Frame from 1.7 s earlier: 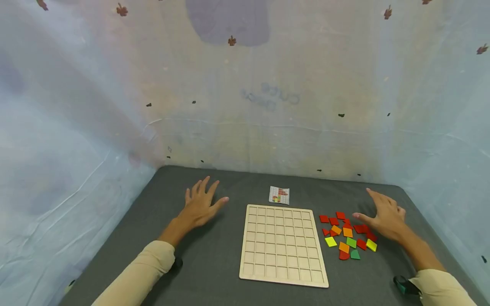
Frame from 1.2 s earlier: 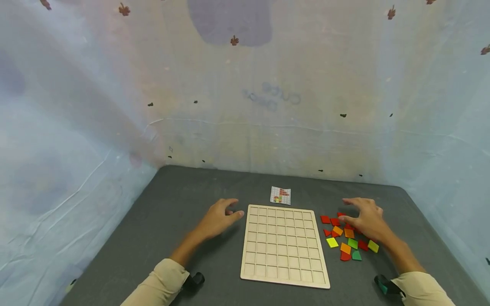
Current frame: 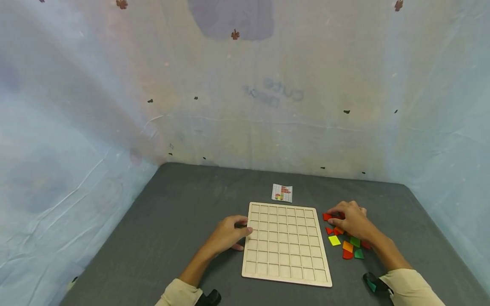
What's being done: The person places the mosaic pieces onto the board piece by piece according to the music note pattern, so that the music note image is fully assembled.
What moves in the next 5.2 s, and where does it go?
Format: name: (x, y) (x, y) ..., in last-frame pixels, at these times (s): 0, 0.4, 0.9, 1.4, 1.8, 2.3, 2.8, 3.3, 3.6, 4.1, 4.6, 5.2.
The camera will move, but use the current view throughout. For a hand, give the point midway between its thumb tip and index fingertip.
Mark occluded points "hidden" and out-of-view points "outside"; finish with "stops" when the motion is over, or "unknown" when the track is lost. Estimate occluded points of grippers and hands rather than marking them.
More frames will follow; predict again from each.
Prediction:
red square tile: (327, 217) (325, 215) (312, 211) (298, 209) (288, 209) (283, 209) stops
left hand: (248, 225) (247, 229) (246, 234) stops
right hand: (325, 219) (322, 217) (310, 214) (295, 211) (286, 211) (281, 212) (280, 212) (282, 212) (289, 212) (307, 210) (321, 213) (324, 228)

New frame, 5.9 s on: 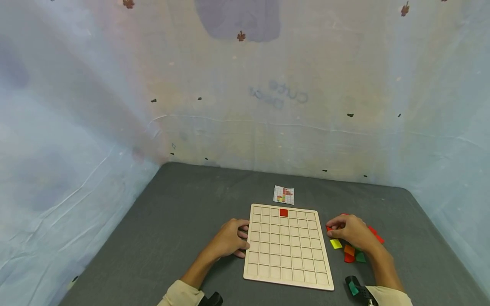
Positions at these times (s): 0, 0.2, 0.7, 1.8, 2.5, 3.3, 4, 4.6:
red triangle tile: (330, 229) (330, 228) (327, 224) (313, 219) (303, 212) (294, 213) stops
right hand: (324, 232) (324, 231) (322, 226) (306, 221) (297, 215) (289, 214) (288, 214) (293, 212)

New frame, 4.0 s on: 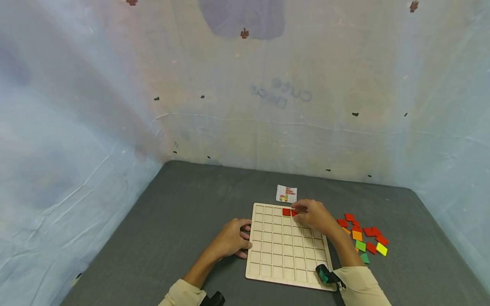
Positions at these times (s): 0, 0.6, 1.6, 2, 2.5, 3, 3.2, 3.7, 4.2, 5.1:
red square tile: (343, 224) (343, 224) (343, 224) (343, 224) (343, 224) (340, 222) (337, 221) (335, 222) (335, 223) (326, 217)
right hand: (290, 214) (295, 212) (323, 211) (335, 213) (342, 220) (339, 221) (335, 220) (332, 221) (334, 225) (323, 220)

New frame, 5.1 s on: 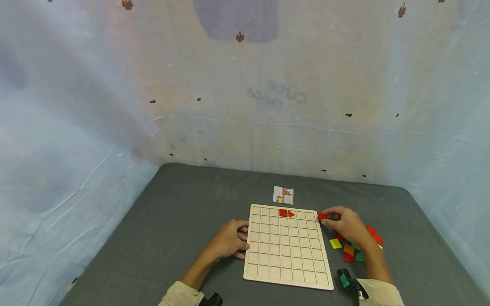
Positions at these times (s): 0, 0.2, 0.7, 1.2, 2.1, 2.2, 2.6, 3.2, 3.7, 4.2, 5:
red square tile: (322, 217) (316, 216) (304, 215) (293, 217) (285, 221) stops
right hand: (319, 220) (313, 219) (301, 218) (291, 219) (285, 223) (284, 222) (284, 223) (293, 218) (303, 215) (314, 214) (335, 216)

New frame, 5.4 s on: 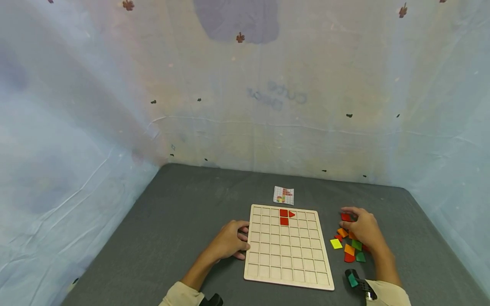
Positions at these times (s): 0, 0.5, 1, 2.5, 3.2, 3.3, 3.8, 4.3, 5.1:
red square tile: (345, 218) (342, 220) (343, 221) (326, 215) (310, 215) (308, 216) (300, 219) (297, 220) (294, 222)
right hand: (340, 218) (339, 220) (342, 223) (323, 218) (306, 219) (304, 219) (296, 223) (294, 224) (292, 223)

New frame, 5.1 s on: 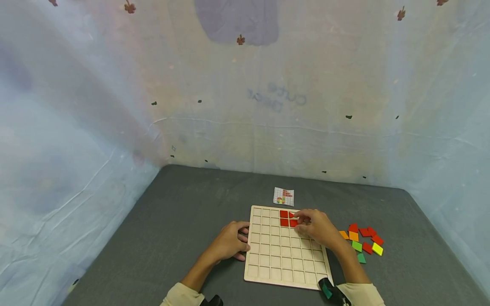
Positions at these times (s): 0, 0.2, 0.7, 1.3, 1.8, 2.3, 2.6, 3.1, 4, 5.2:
red triangle tile: (339, 239) (339, 239) (339, 239) (339, 239) (339, 239) (339, 239) (337, 237) (337, 235) (333, 225) (310, 219)
right hand: (292, 224) (293, 224) (303, 219) (322, 214) (333, 220) (335, 228) (332, 228) (334, 235) (329, 228) (304, 223)

